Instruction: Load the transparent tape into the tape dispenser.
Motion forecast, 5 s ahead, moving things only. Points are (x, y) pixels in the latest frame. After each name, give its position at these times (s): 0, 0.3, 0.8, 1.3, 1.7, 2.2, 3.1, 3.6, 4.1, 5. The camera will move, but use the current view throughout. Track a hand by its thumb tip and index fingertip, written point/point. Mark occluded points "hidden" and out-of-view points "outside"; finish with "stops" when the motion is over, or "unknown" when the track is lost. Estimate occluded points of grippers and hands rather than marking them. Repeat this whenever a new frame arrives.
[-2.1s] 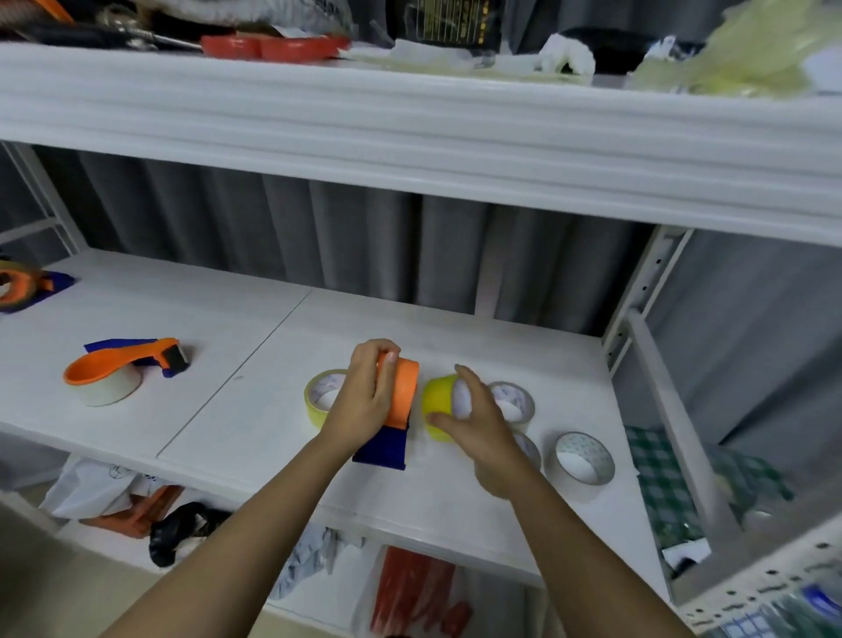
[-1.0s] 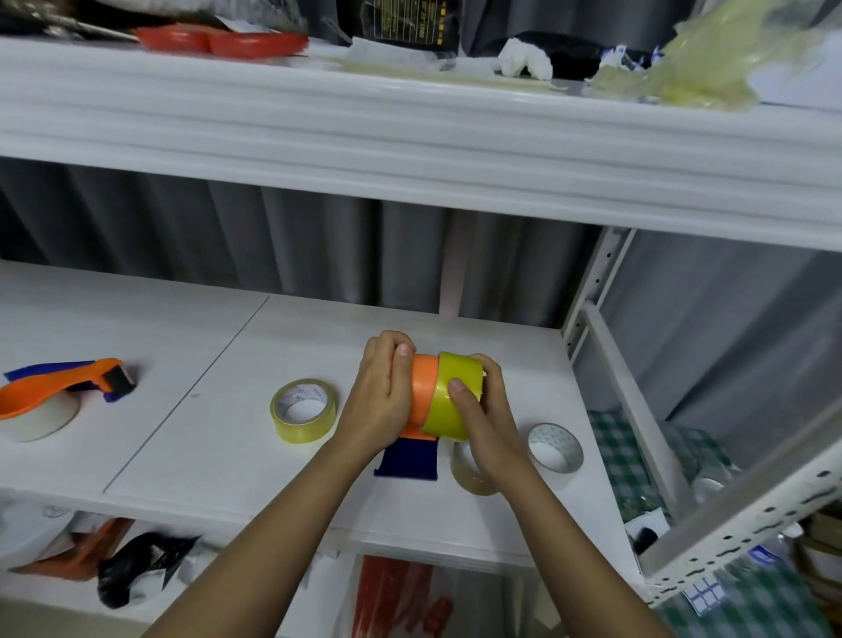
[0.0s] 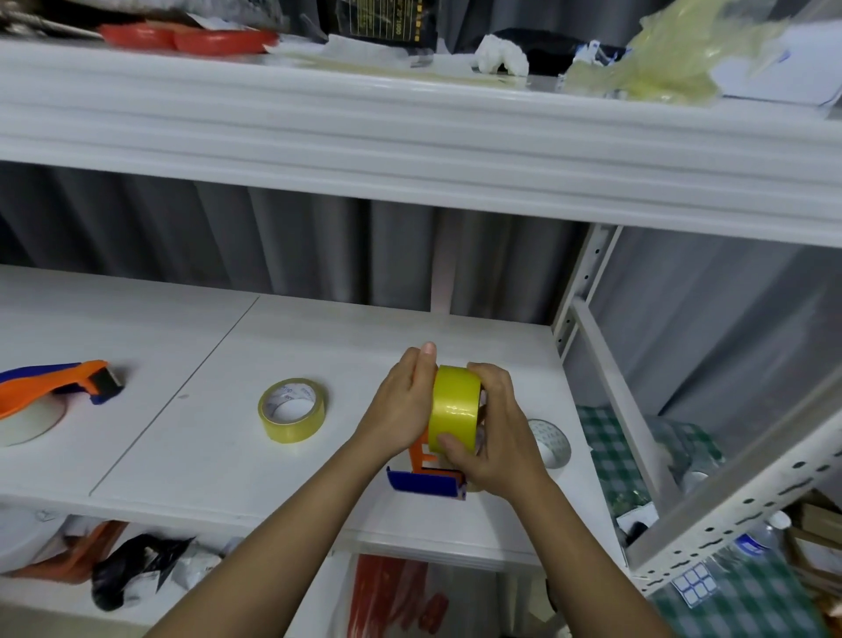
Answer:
orange and blue tape dispenser: (426, 458) (432, 466) (421, 450) (425, 435) (424, 445) (421, 470) (393, 437) (375, 451) (378, 472) (386, 476)
bright yellow tape roll: (454, 408) (456, 411) (443, 399) (429, 401) (425, 419) (420, 427) (388, 416) (381, 447) (390, 464) (397, 464)
left hand: (431, 343)/(440, 367) (431, 353)/(437, 366) (427, 358)/(414, 344) (437, 406)/(432, 362) (425, 397)/(427, 371) (391, 358)/(414, 383) (390, 396)/(395, 403) (385, 425)/(387, 433) (392, 439)/(394, 450) (401, 439)/(401, 451)
right hand: (433, 430)/(461, 365) (444, 417)/(467, 364) (423, 417)/(459, 363) (458, 407)/(467, 351) (439, 427)/(436, 385) (430, 439)/(433, 404) (405, 418)/(408, 388) (402, 434)/(396, 418) (421, 442)/(412, 444) (430, 435)/(422, 445)

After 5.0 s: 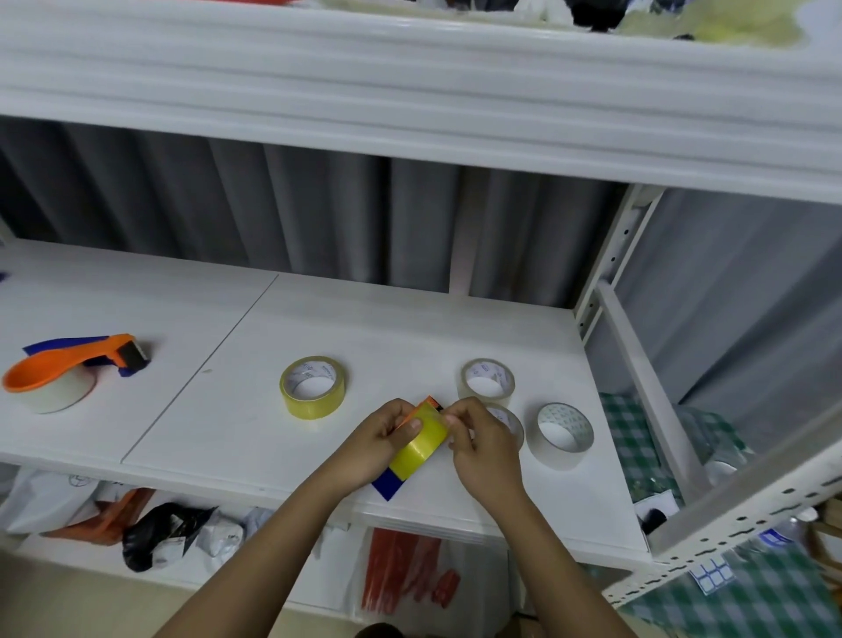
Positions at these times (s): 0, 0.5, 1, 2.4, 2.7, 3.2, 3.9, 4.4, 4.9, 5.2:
orange and blue tape dispenser: (408, 453) (394, 471) (390, 474) (396, 465) (397, 452) (394, 431) (395, 402) (396, 396) (398, 389) (402, 388)
bright yellow tape roll: (418, 442) (384, 462) (378, 468) (376, 459) (368, 448) (361, 436) (374, 423) (364, 406) (370, 399) (374, 399)
left hand: (422, 417)/(423, 429) (386, 431)/(367, 449) (383, 428)/(362, 445) (387, 428)/(380, 449) (371, 415)/(367, 437) (361, 413)/(355, 432) (373, 388)/(357, 401) (369, 374)/(354, 394) (386, 361)/(357, 382) (390, 363)/(361, 379)
right hand: (451, 415)/(444, 424) (418, 430)/(410, 434) (383, 422)/(389, 433) (431, 418)/(435, 433) (447, 409)/(449, 423) (439, 392)/(441, 409) (428, 382)/(426, 396) (438, 374)/(437, 391) (440, 368)/(439, 382) (446, 369)/(445, 390)

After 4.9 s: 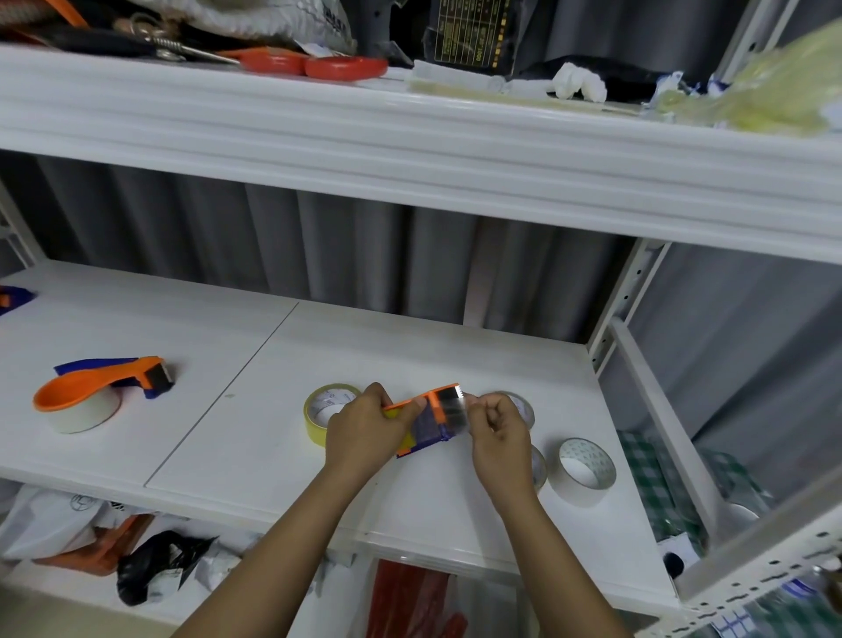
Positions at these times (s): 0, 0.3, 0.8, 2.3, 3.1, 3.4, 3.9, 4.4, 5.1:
orange and blue tape dispenser: (428, 420) (431, 419) (436, 423) (441, 432) (433, 438) (433, 443) (425, 446) (424, 443) (433, 450)
bright yellow tape roll: (400, 429) (403, 429) (410, 435) (408, 437) (400, 454) (396, 460) (392, 464) (392, 458) (418, 478)
left hand: (417, 392)/(387, 411) (421, 394)/(390, 408) (426, 397)/(394, 410) (444, 430)/(401, 422) (416, 424)/(398, 428) (412, 428)/(408, 430) (411, 429)/(390, 439) (400, 431)/(392, 437) (455, 463)/(435, 410)
right hand: (471, 401)/(470, 414) (476, 401)/(477, 422) (484, 405)/(489, 429) (478, 389)/(478, 410) (486, 395)/(482, 414) (504, 389)/(496, 401) (489, 398)/(483, 410) (494, 402)/(484, 410) (468, 417)/(464, 425)

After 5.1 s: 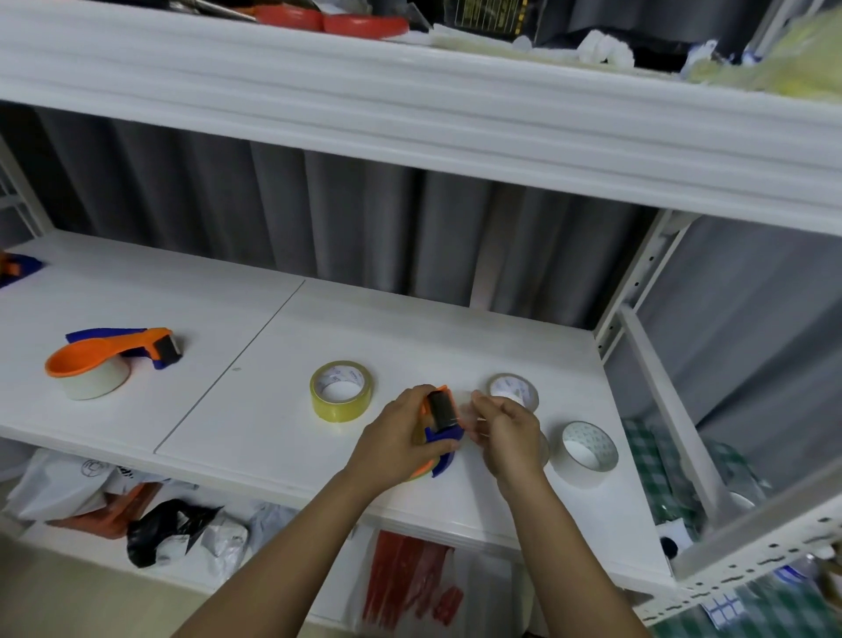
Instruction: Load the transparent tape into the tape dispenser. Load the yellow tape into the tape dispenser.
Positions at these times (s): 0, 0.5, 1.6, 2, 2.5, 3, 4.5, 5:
orange and blue tape dispenser: (438, 428) (448, 429) (451, 428) (452, 428) (445, 428) (431, 424) outside outside
bright yellow tape roll: (422, 454) hidden hidden hidden (431, 440) (413, 452) outside outside
left hand: (460, 440)/(441, 389) (469, 448)/(448, 393) (472, 445)/(453, 390) (474, 446)/(455, 390) (470, 441)/(448, 387) (453, 431)/(430, 384) outside outside
right hand: (474, 396)/(470, 404) (516, 404)/(511, 397) (489, 406)/(477, 408) (483, 416)/(470, 414) (497, 435)/(473, 418) (470, 428)/(459, 417) outside outside

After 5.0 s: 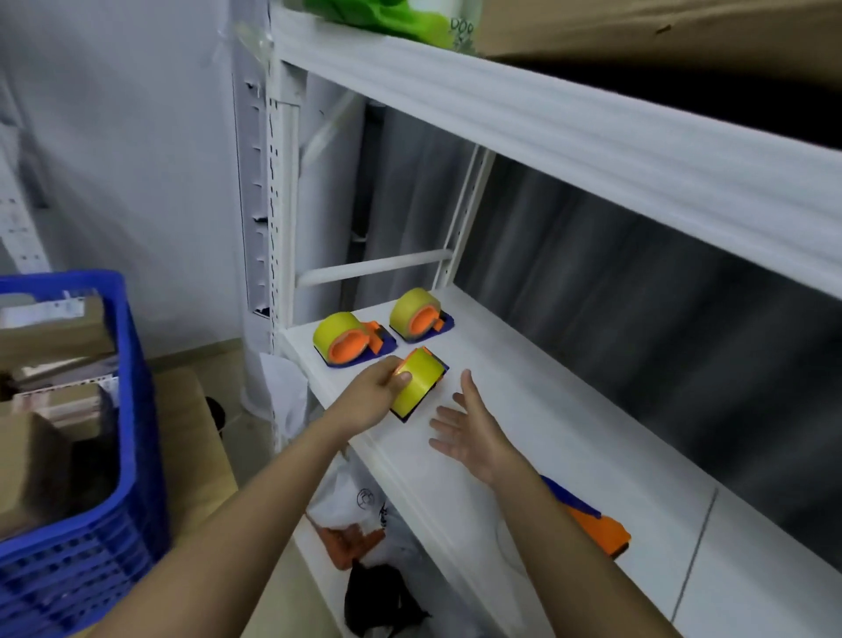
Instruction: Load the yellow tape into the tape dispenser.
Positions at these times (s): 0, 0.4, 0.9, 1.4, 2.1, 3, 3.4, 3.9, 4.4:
orange and blue tape dispenser: (418, 381) (391, 381) (398, 373) (383, 377) stops
bright yellow tape roll: (416, 381) (375, 373) (368, 372) stops
orange and blue tape dispenser: (589, 521) (589, 521) (589, 521) (559, 514) outside outside outside outside outside
whitish transparent tape roll: (516, 546) (516, 546) (516, 546) (519, 533) outside outside outside outside outside
left hand: (410, 369)/(414, 376) (362, 351)/(371, 350) (377, 355)/(393, 336) (479, 461)/(501, 467) outside/(790, 614) outside outside outside outside
right hand: (462, 370)/(448, 393) (439, 376)/(419, 393) (454, 419)/(441, 412) (517, 547)/(529, 513) outside outside outside outside outside

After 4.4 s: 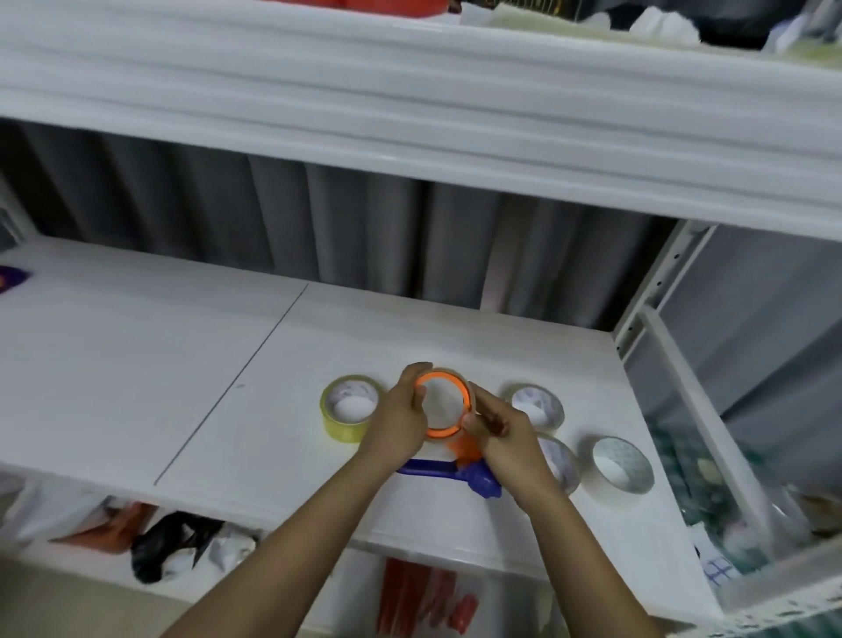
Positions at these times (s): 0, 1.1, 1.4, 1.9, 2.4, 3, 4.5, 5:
orange and blue tape dispenser: (449, 437) (433, 433) (424, 428) (371, 407) (340, 430) (289, 423) (306, 435) (319, 424)
whitish transparent tape roll: (443, 401) (465, 400) (465, 405) (510, 409) (473, 380) stops
dull yellow tape roll: (351, 406) (351, 406) (351, 406) (351, 406) (351, 406) (354, 406) (372, 423) (370, 412)
left hand: (419, 382)/(430, 362) (448, 370)/(453, 355) (443, 375)/(447, 366) (354, 355)/(361, 344) (319, 378)/(329, 361) (253, 376)/(268, 359) (268, 381)/(297, 364) (295, 382)/(311, 351)
right hand: (465, 414)/(449, 389) (451, 385)/(446, 373) (488, 366)/(459, 360) (499, 393)/(516, 372) (456, 401)/(466, 354) (362, 437)/(344, 404) (362, 398)/(350, 391) (361, 385)/(346, 371)

